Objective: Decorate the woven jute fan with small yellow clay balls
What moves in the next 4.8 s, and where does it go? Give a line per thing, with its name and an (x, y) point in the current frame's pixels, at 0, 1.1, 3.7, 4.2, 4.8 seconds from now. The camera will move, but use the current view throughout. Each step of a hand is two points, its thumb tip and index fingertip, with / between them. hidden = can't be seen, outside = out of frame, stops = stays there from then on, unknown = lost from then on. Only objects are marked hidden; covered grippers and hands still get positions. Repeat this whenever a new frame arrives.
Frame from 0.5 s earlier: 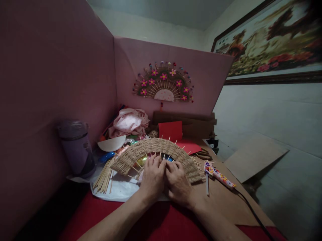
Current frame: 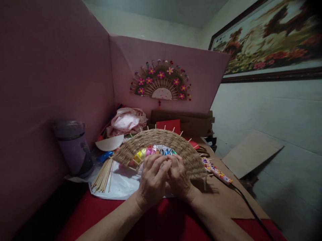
woven jute fan with bare stick tips: (162, 142) (215, 117) (206, 116) (202, 117) (214, 115)
left hand: (165, 171)/(174, 164) (168, 154)/(161, 151) unknown
right hand: (162, 173)/(159, 160) (191, 152)/(211, 138) (186, 154)/(206, 141) (186, 154)/(204, 140) (190, 152)/(213, 140)

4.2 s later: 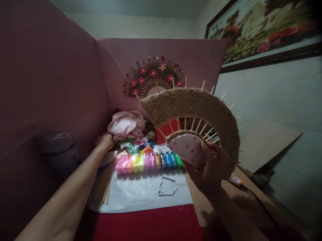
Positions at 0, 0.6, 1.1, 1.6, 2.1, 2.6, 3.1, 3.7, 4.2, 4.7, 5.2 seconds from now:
woven jute fan with bare stick tips: (198, 115) (212, 111) (224, 107) (214, 111) (206, 113) (206, 114) (204, 113) (201, 114) (200, 116) (197, 117) (195, 118)
small bag of yellow clay: hidden (133, 141) (126, 143) (137, 142) (124, 138) (132, 138) (164, 175) (165, 174) (164, 173) (163, 171) (159, 168)
left hand: (117, 141)/(114, 141) (130, 142)/(131, 142) (124, 142)/(126, 140) (133, 141)/(133, 139) (122, 139)/(123, 135) (129, 137)/(128, 134) (162, 171)/(160, 169) (161, 171)/(161, 168) (161, 171)/(160, 167) (160, 168)/(160, 165) (157, 165)/(156, 161)
right hand: (185, 158)/(203, 142) (190, 155)/(213, 141) (195, 149)/(222, 138) (193, 150)/(216, 138) (191, 153)/(209, 140) (188, 153)/(210, 139) (187, 153)/(208, 140) (185, 155)/(204, 141) (184, 155)/(201, 142) (182, 157)/(199, 142) (183, 158)/(199, 142)

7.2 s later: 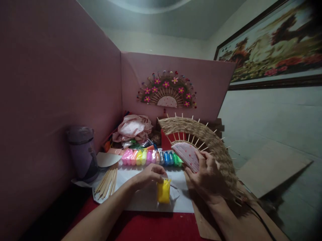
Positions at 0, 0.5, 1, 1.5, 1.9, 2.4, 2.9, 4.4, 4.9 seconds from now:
woven jute fan with bare stick tips: (196, 137) (194, 140) (190, 141) (177, 146) (165, 151) (159, 156) (156, 153) stops
small bag of yellow clay: (164, 191) (172, 214) (176, 217) (177, 222) (177, 226) (177, 224) (176, 219) (162, 160) (170, 167)
left hand: (162, 182)/(166, 179) (174, 199)/(170, 196) (179, 200)/(175, 198) (181, 205)/(176, 201) (181, 206)/(177, 203) (180, 204)/(175, 201) (178, 201)/(173, 197) (158, 155)/(155, 158) (167, 162)/(163, 163)
right hand: (187, 163)/(196, 150) (186, 164)/(193, 151) (184, 166)/(189, 153) (179, 175)/(179, 159) (171, 181)/(168, 166) (166, 180)/(161, 169) (164, 182)/(160, 169) (175, 169)/(171, 160) (168, 172)/(169, 166)

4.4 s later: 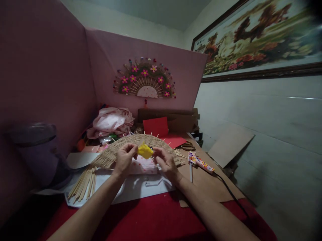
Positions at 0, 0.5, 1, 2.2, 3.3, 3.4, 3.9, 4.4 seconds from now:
small bag of yellow clay: (145, 151) (152, 156) (154, 168) (147, 166) stops
left hand: (140, 146)/(137, 150) (149, 152)/(145, 154) (152, 158)/(150, 159) (154, 164)/(153, 161) stops
right hand: (157, 157)/(154, 150) (151, 162)/(152, 155) (157, 156)/(155, 159) (158, 159)/(156, 163) (158, 161)/(157, 165) stops

